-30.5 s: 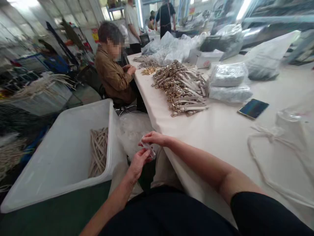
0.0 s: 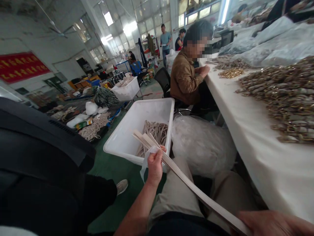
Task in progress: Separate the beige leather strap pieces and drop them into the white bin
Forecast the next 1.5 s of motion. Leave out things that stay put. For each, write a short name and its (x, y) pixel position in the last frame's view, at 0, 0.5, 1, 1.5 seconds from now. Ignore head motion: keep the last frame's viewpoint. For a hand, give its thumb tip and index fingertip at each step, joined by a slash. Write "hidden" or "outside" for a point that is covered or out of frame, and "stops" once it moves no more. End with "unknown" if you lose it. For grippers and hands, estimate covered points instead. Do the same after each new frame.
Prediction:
small bunch of beige straps: (184, 178) (203, 184) (215, 181) (208, 178)
small translucent white wrapper: (148, 159) (175, 164) (185, 155) (168, 143)
left hand: (159, 150)/(161, 148) (189, 164)/(191, 164) (196, 158)/(195, 158) (176, 144)/(175, 143)

